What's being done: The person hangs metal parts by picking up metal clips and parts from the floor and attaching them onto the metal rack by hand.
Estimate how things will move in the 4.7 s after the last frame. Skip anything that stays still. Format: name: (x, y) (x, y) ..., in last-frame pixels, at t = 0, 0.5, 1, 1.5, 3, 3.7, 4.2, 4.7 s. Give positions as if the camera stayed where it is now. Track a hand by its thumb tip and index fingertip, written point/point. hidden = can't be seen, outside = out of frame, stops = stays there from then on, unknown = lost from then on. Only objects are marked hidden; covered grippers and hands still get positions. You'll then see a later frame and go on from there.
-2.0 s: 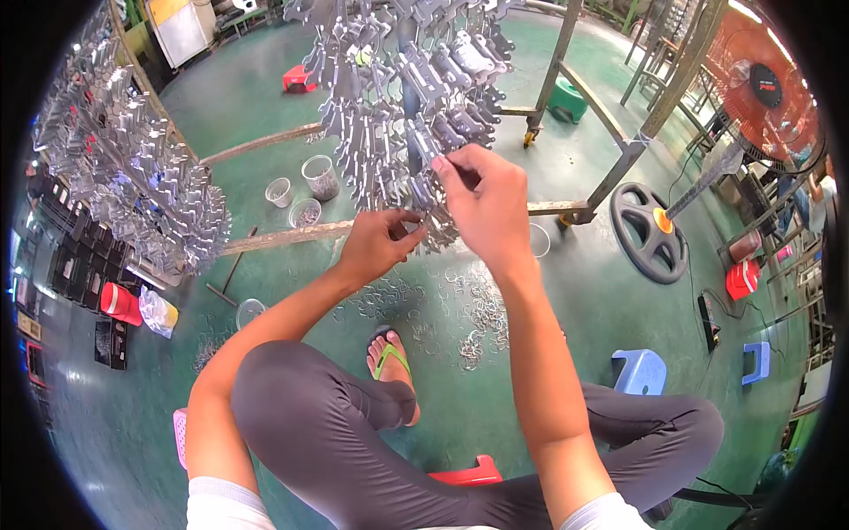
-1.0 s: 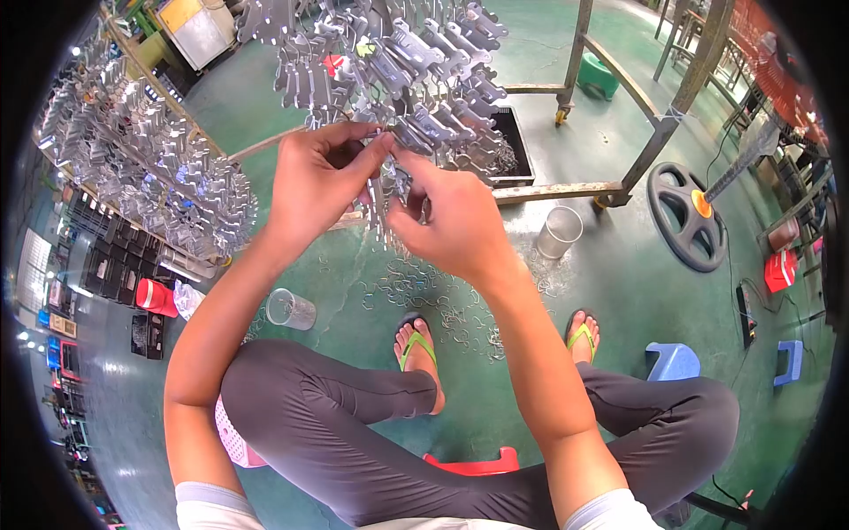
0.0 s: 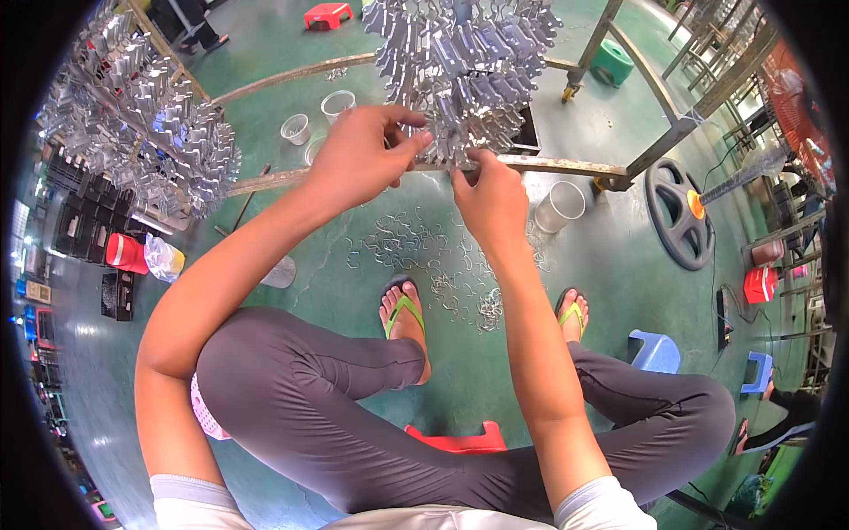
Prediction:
hanging rack of silver metal parts: (462, 66) (456, 87) (442, 140) (448, 109) outside (466, 13) (459, 37) (437, 60)
left hand: (429, 138)/(420, 127) (425, 178)/(419, 156) (435, 191)/(432, 179) (432, 167)/(429, 155) (452, 181)/(447, 176) (413, 168)/(400, 180) (416, 172)/(410, 178) (405, 158)/(397, 150)
right hand: (457, 171)/(473, 158) (431, 175)/(444, 182) (455, 249)/(468, 242) (542, 309)/(562, 306) unknown

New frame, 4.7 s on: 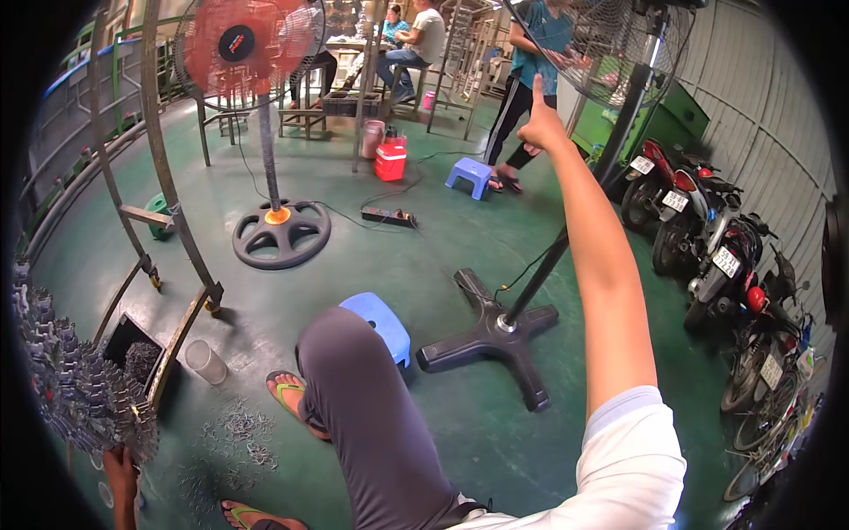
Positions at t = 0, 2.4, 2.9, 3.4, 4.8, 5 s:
hanging rack of silver metal parts: (77, 384) (83, 389) (77, 381) (97, 389) (123, 426) (123, 426)
flat notched metal plate: hidden hidden hidden (715, 185) (258, 506) (242, 507)
left hand: (123, 448)/(119, 448) (128, 452)/(133, 467) (125, 460)/(131, 463) (125, 457)/(134, 472) (253, 503)/(259, 505) (237, 504)/(247, 507)
right hand: (526, 135)/(544, 78) (580, 302)/(608, 252) (267, 422)/(248, 394) (733, 179)/(720, 175) (262, 492)/(267, 488) (275, 445)/(270, 437)

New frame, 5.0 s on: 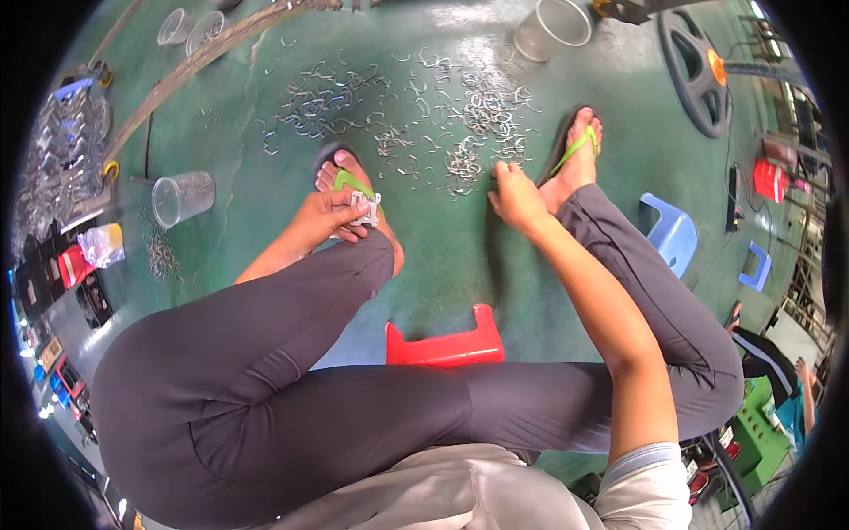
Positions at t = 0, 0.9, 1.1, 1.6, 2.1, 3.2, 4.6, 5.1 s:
flat notched metal plate: (363, 208) (333, 144) (322, 137) (323, 135) (313, 136) (336, 115) (350, 60) (361, 57)
small curved wire hook: hidden (358, 113) (347, 105) (352, 95) (353, 94) (359, 83) (369, 53) (381, 22)
left hand: (365, 204)/(369, 210) (330, 146)/(347, 144) (325, 135)/(354, 122) (325, 138)/(327, 102) (327, 140)/(321, 125) (337, 138)/(338, 143) (295, 86)/(290, 50) outside
right hand: (492, 187)/(498, 174) (362, 106)/(367, 85) (358, 103)/(359, 88) (360, 99)/(368, 80) (355, 104)/(366, 84) (371, 85)/(382, 60) (376, 79)/(389, 59) (390, 44)/(399, 21)

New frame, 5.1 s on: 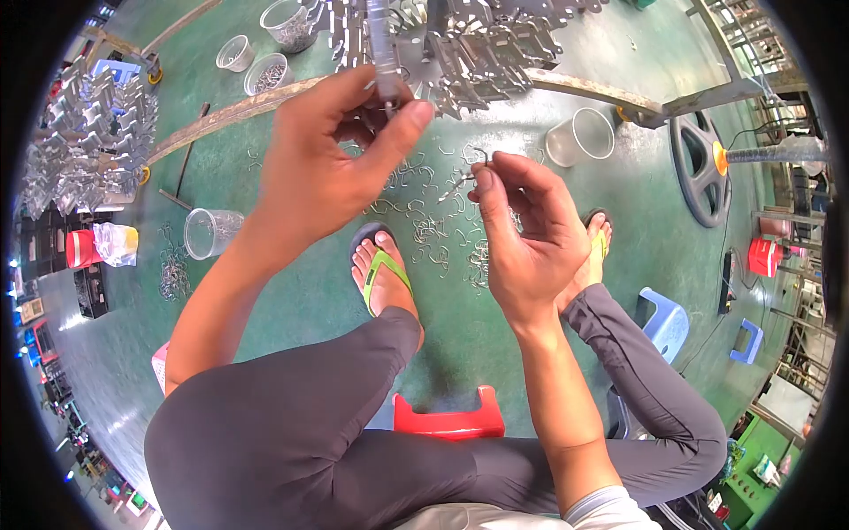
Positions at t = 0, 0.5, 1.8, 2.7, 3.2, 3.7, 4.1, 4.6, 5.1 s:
hanging rack of silver metal parts: (444, 46) (455, 48) (442, 96) (437, 78) (430, 89) (446, 66) (468, 32) (472, 18) (478, 31)
flat notched metal plate: (459, 184) (421, 198) (428, 115) (411, 116) (429, 167) (429, 141) (430, 133) (445, 113) (457, 128)
small curved wire hook: (480, 156) (432, 170) hidden hidden hidden hidden hidden hidden hidden
small curved wire hook: hidden hidden hidden (440, 220) (439, 175) (426, 157) (422, 155) hidden hidden
left hand: (418, 114)/(415, 98) (417, 134)/(422, 111) (425, 158)/(419, 151) (411, 144)/(409, 134) (410, 174)/(414, 156) (421, 168)/(423, 150) (420, 160)/(419, 153) (399, 112)/(406, 106) (403, 123)/(424, 128)
right hand: (484, 179)/(496, 160) (444, 188)/(447, 166) (474, 258)/(481, 249) (449, 221)/(455, 219) (444, 186)/(448, 173) (433, 156)/(432, 148) (423, 150)/(433, 136) (437, 127)/(452, 131) (445, 140)/(458, 140)

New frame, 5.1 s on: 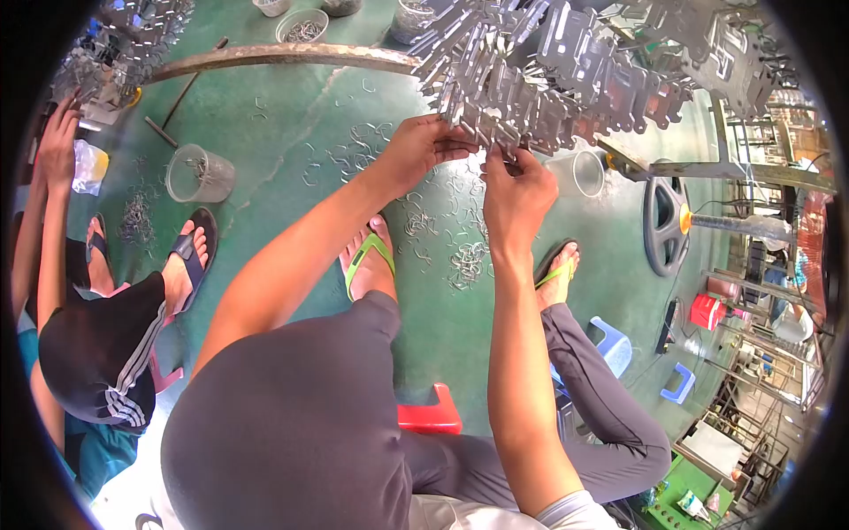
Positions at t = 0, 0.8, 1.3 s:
hanging rack of silver metal parts: (550, 69) (535, 64) (555, 35)
flat notched metal plate: (501, 140) (501, 157) (476, 157)
small curved wire hook: hidden (491, 195) (461, 210)
left hand: (450, 120)/(465, 131) (445, 173)/(453, 156) (472, 205)/(470, 179)
right hand: (495, 148)/(500, 151) (486, 198)/(496, 199) (463, 230)/(461, 222)

